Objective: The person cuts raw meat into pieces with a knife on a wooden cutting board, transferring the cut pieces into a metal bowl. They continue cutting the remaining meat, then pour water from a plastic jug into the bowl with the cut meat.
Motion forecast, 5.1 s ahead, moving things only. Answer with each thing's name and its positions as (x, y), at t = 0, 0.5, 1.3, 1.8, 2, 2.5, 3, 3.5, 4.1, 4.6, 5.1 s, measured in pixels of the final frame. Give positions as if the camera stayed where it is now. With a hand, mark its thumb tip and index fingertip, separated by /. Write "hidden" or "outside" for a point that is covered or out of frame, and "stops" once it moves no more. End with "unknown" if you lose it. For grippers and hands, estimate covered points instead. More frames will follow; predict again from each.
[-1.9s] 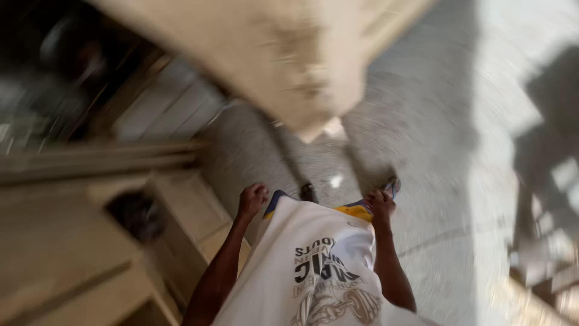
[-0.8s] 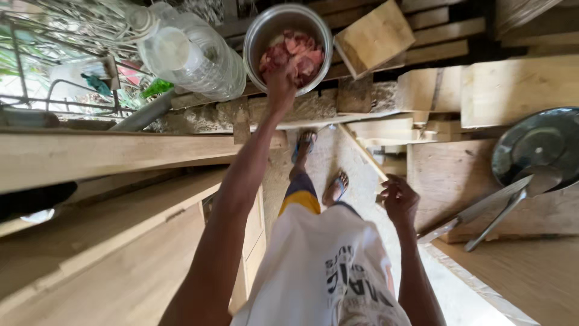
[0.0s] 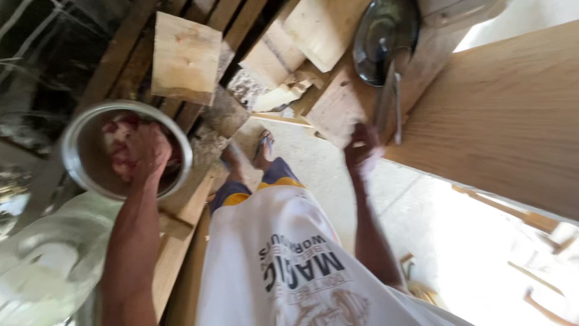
long kitchen knife: (385, 104) (383, 110) (166, 117) (119, 87) (156, 49) (227, 32) (192, 77) (176, 73) (194, 68) (203, 37) (202, 30)
raw meat piece: hidden (143, 144) (130, 151) (127, 131) (145, 97) (191, 62) (192, 60) (187, 62) (167, 85) (182, 81) (182, 76)
left hand: (179, 124)/(174, 120) (128, 132)/(127, 129) (112, 156)/(113, 149) (160, 146)/(123, 118) (165, 119)/(167, 113) (190, 56)/(198, 61) (191, 88)/(176, 73) (178, 83)/(177, 85) (166, 78)/(163, 71) (177, 92)/(170, 80) (185, 89)/(174, 94)
right hand: (356, 129)/(355, 122) (371, 132)/(374, 126) (182, 163)/(192, 156) (129, 133)/(135, 125) (148, 95)/(150, 91) (216, 64)/(218, 69) (222, 110)/(214, 84) (221, 108)/(194, 78) (198, 100)/(208, 71) (195, 79)/(197, 71) (190, 64)/(196, 53)

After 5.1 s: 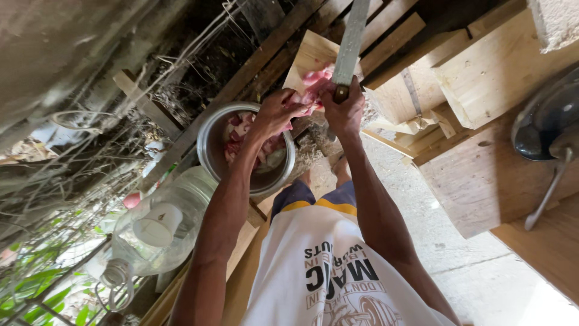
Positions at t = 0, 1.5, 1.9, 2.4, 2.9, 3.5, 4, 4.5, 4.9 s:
long kitchen knife: (348, 56) (308, 102) (307, 70) (335, 73) (351, 57) (299, 103) (308, 117) (317, 109) (340, 122)
raw meat piece: (311, 94) (280, 109) (282, 114) (302, 104) (311, 88) (311, 84) (315, 83) (321, 81) (313, 88)
small pink meat chunk: hidden hidden hidden hidden hidden hidden (293, 74) outside outside
left hand: (308, 106)/(297, 106) (282, 102)/(275, 103) (291, 103)/(287, 92) (291, 127)/(290, 121) (287, 125)/(290, 122) (294, 103)/(289, 100) (295, 91)/(299, 90) (317, 73)/(324, 69) (350, 6)/outside
right hand: (323, 87)/(333, 78) (309, 140)/(324, 110) (285, 108)/(291, 106) (304, 106)/(304, 108) (310, 90)/(308, 90) (312, 141)/(316, 115) (316, 134)/(317, 106) (311, 137)/(313, 131) (328, 153)/(340, 146)

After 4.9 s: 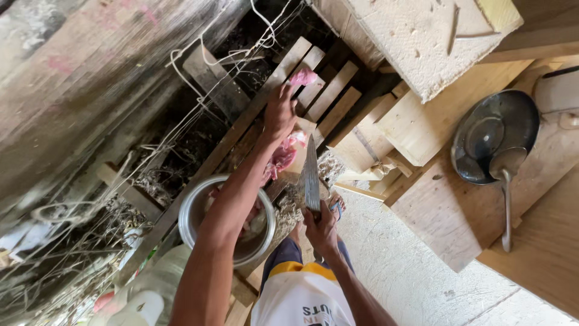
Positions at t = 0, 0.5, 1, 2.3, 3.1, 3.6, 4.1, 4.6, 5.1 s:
long kitchen knife: (311, 179) (328, 198) (317, 162) (290, 120) (282, 129) (292, 119) (263, 146) (230, 166) (237, 152)
raw meat piece: (284, 154) (284, 154) (284, 154) (285, 155) (278, 157) (294, 153) (273, 170) (253, 190) (225, 230)
small pink meat chunk: (304, 78) (308, 81) (231, 190) hidden hidden hidden hidden hidden hidden
left hand: (299, 90)/(297, 66) (313, 81)/(313, 68) (229, 195)/(230, 188) (267, 163)/(265, 161) (263, 179)/(266, 162) (292, 156)/(282, 141) (273, 172)/(272, 164) (264, 185)/(258, 174) (223, 233)/(221, 229)
right hand: (305, 210)/(315, 202) (321, 226)/(325, 227) (313, 198)/(321, 192) (292, 144)/(296, 136) (274, 150)/(282, 130) (284, 151)/(285, 150) (273, 180)/(270, 174) (257, 193)/(252, 182) (264, 187)/(280, 190)

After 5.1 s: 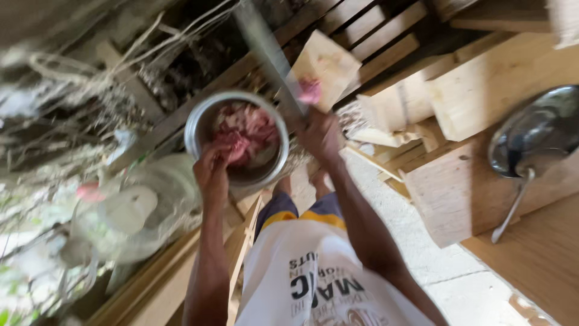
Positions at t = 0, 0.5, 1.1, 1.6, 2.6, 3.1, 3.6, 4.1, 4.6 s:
long kitchen knife: (271, 63) (322, 55) (270, 85) (304, 58) (226, 87) (338, 34) (342, 33) (312, 100) (314, 108)
long fatty strip of raw meat: hidden hidden hidden hidden (183, 140) (285, 81) (311, 86) (320, 83) (324, 82)
left hand: (230, 150)/(230, 144) (258, 129)/(267, 112) (224, 128)/(224, 123) (260, 122)/(264, 116) (168, 160)/(156, 132) (275, 72)/(273, 75) (299, 84)/(286, 77) (298, 95)/(294, 103) (301, 105)/(294, 103)
right hand: (289, 113)/(304, 121) (312, 95)/(315, 94) (276, 135)/(282, 127) (306, 84)/(307, 75) (239, 151)/(244, 142) (327, 66)/(325, 71) (335, 66)/(338, 52) (331, 125)/(331, 105) (345, 145)/(333, 119)

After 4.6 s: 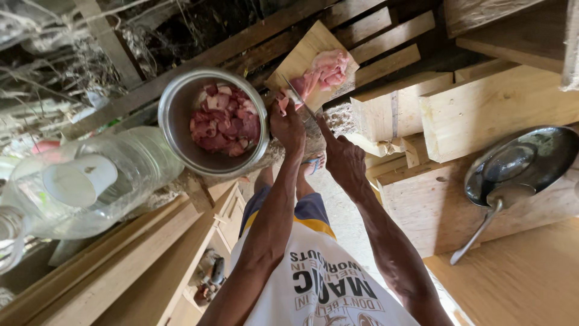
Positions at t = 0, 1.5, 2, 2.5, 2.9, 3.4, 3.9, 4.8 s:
long kitchen knife: (303, 102) (287, 79) (296, 93) (324, 111) (324, 107) (294, 113) (289, 93) (335, 102)
left hand: (290, 96)/(283, 93) (291, 97)/(292, 93) (293, 94)/(292, 91) (302, 90)/(292, 74) (271, 92)/(274, 84) (252, 106)/(255, 98) (249, 101)/(252, 91) (309, 68)/(306, 64)
right hand: (329, 146)/(321, 117) (307, 120)/(305, 93) (318, 131)/(315, 105) (337, 148)/(339, 123) (334, 145)/(338, 117) (316, 153)/(315, 128) (311, 132)/(307, 107) (339, 137)/(347, 113)

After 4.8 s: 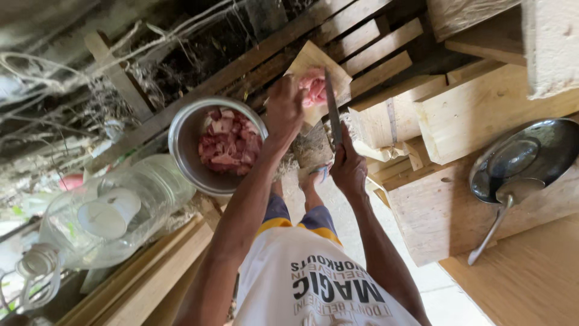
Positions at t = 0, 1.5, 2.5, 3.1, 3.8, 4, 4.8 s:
long kitchen knife: (333, 113) (297, 69) (291, 64) (330, 134) (318, 115) (304, 90) (302, 87)
long fatty strip of raw meat: (313, 88) (317, 89) (316, 85) (321, 99) (322, 97) stops
left hand: (305, 85)/(301, 81) (298, 93)/(300, 86) (306, 102)/(306, 96) (296, 109)/(298, 102) (304, 119)/(307, 104) (305, 120)/(309, 101) (305, 112)/(308, 105)
right hand: (340, 146)/(345, 122) (322, 111)/(314, 77) (314, 112)/(313, 76) (348, 176)/(346, 148) (340, 152)/(334, 121) (330, 130)/(323, 96) (329, 132)/(324, 102)

